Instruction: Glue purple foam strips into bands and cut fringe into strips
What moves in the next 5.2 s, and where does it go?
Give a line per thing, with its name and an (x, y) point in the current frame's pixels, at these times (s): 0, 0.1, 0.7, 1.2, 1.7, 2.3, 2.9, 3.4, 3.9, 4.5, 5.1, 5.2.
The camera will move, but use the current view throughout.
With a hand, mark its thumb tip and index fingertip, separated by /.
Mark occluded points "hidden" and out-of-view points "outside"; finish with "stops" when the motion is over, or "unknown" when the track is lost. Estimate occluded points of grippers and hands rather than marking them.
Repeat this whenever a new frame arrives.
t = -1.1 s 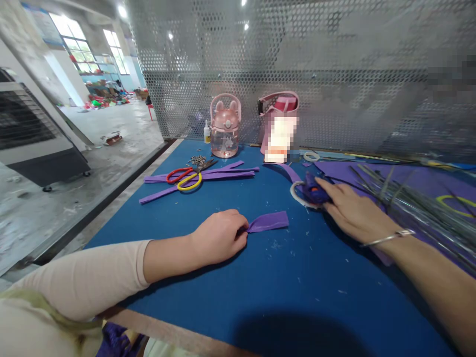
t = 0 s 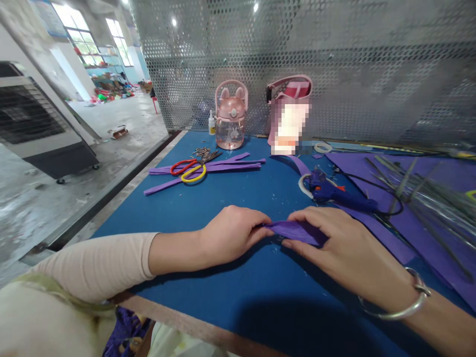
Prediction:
blue hot glue gun: (335, 192) (335, 192) (335, 192) (335, 192) (335, 192) (335, 192) (335, 192) (335, 192) (335, 192) (335, 192) (361, 179) (365, 173)
purple foam strip: (277, 228) (277, 228) (278, 227) (286, 232) (293, 230) (299, 225) (302, 232) (301, 234) (299, 231) (288, 226) (269, 214) (267, 212)
left hand: (272, 232)/(272, 228) (271, 231)/(272, 229) (277, 232)/(280, 225) (271, 231)/(277, 224) (279, 230)/(286, 223) (287, 222)/(293, 219) (293, 232)/(293, 228) (293, 235)/(299, 228) (294, 236)/(290, 246) (289, 238)/(286, 214) (258, 212)/(257, 214) (257, 212)/(255, 213)
right hand: (284, 236)/(287, 226) (290, 232)/(291, 228) (292, 234)/(290, 228) (297, 236)/(297, 234) (301, 240)/(295, 225) (297, 234)/(300, 215) (301, 238)/(304, 228) (309, 229)/(308, 235) (307, 232)/(301, 239) (328, 200)/(330, 168) (344, 186)/(341, 172) (353, 183)/(354, 183)

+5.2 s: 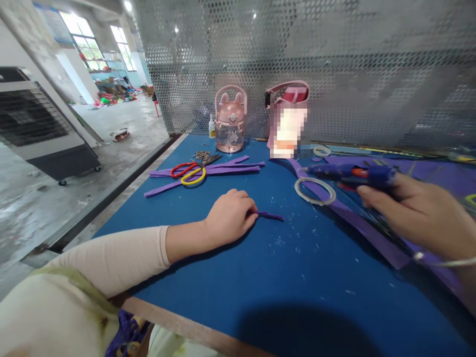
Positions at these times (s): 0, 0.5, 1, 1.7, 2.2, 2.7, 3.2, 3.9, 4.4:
blue hot glue gun: (361, 177) (314, 208) (314, 207) (317, 193) (327, 194) stops
purple foam strip: (265, 215) (261, 214) (262, 214) (280, 226) (284, 233) (284, 230) (280, 223) (220, 183) (215, 202)
left hand: (255, 214)/(254, 216) (255, 215)/(254, 216) (257, 216)/(259, 216) (272, 227)/(274, 226) (277, 236)/(280, 233) (280, 232)/(285, 231) (270, 235)/(276, 221) (192, 192)/(193, 185) (192, 202)/(197, 205)
right hand: (349, 187)/(351, 186) (318, 215)/(313, 216) (318, 216)/(314, 217) (318, 199)/(311, 182) (303, 226)/(292, 224) (286, 233)/(286, 242) (295, 222)/(293, 229) (273, 185)/(257, 180) (262, 186)/(248, 184)

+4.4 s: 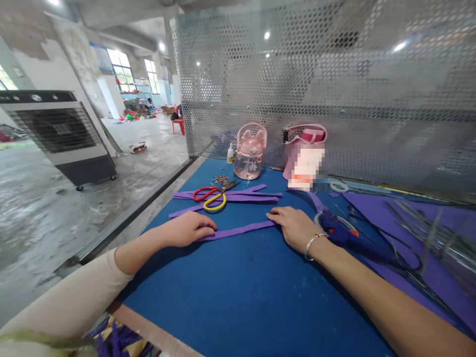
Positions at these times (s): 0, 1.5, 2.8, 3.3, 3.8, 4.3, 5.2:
blue hot glue gun: (350, 236) (350, 236) (350, 236) (350, 236) (350, 236) (349, 236) (365, 256)
purple foam strip: (235, 231) (246, 218) (232, 231) (228, 229) (252, 212) (250, 206) hidden
purple foam strip: (318, 205) (318, 205) (318, 205) (318, 205) (318, 205) (318, 205) (337, 242)
left hand: (215, 230)/(218, 233) (219, 218)/(221, 220) (200, 231)/(212, 235) (221, 220)/(219, 215) (216, 199)/(213, 202) (246, 222)/(248, 219) (299, 227)/(288, 221)
right hand: (281, 219)/(266, 215) (281, 232)/(285, 226) (285, 232)/(281, 234) (265, 229)/(266, 235) (220, 230)/(220, 210) (360, 241)/(343, 224) (384, 267)/(367, 250)

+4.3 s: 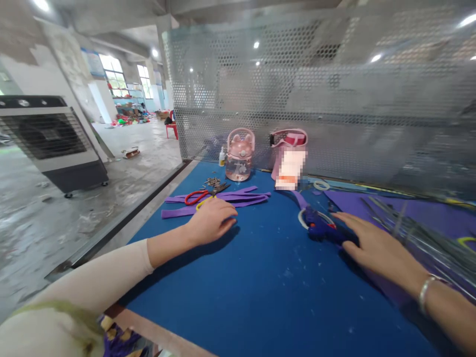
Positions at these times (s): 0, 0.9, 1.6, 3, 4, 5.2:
blue hot glue gun: (329, 229) (348, 248) (349, 245) (357, 250) stops
purple foam strip: (302, 202) (321, 236) (291, 272) (303, 323) (296, 317) (289, 330)
left hand: (236, 220)/(237, 217) (284, 222)/(275, 218) (237, 263)/(237, 249) outside/(259, 281) (234, 296)/(239, 276) (227, 293)/(233, 297)
right hand: (337, 233)/(323, 218) (359, 255)/(345, 241) (350, 253)/(339, 230) (266, 258)/(260, 235) (298, 280)/(296, 283) (298, 280)/(293, 260)

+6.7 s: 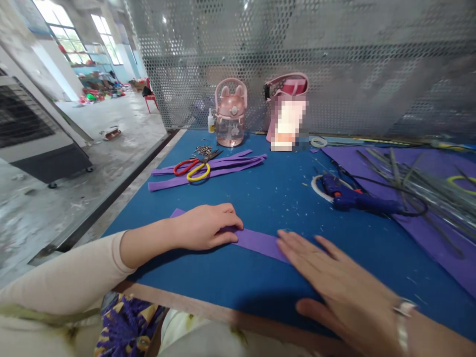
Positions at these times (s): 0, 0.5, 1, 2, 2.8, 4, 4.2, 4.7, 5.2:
purple foam strip: (268, 245) (258, 239) (257, 233) (268, 242) (268, 248) (270, 248) (270, 248) (268, 247) (281, 252)
left hand: (237, 238)/(241, 232) (209, 226)/(207, 227) (188, 218)/(183, 221) (254, 244)/(241, 236) (266, 244)/(260, 237) (262, 249)/(259, 256) (263, 244)/(254, 251) (260, 244)/(258, 244) (260, 250)/(280, 255)
right hand: (284, 295)/(265, 246) (318, 305)/(305, 254) unknown

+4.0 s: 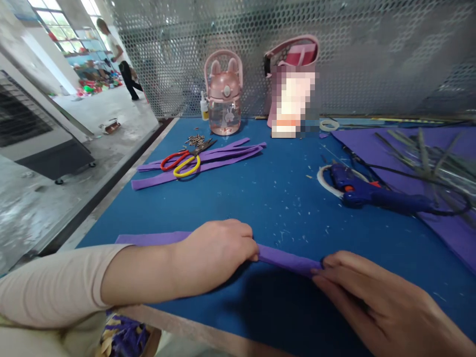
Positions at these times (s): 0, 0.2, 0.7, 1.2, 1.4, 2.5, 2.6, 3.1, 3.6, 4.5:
purple foam strip: (265, 253) (264, 254) (262, 251) (278, 257) (279, 260) (261, 251) (263, 252) (276, 257) (218, 231) (250, 200)
left hand: (255, 255)/(252, 262) (256, 249)/(246, 256) (253, 248)/(252, 247) (253, 256)/(276, 262) (253, 255)/(273, 260) (259, 292)/(262, 274) (259, 292)/(264, 271) (266, 264)/(268, 264) (267, 252)/(274, 249) (231, 151)/(242, 148)
right hand: (318, 279)/(313, 283) (314, 263)/(336, 290) (309, 264)/(328, 282) (316, 266)/(332, 288) (313, 263)/(333, 286) (355, 283)/(310, 282) (363, 289)/(317, 282) (309, 261)/(302, 244) (315, 272)/(315, 281) (288, 243)/(299, 252)

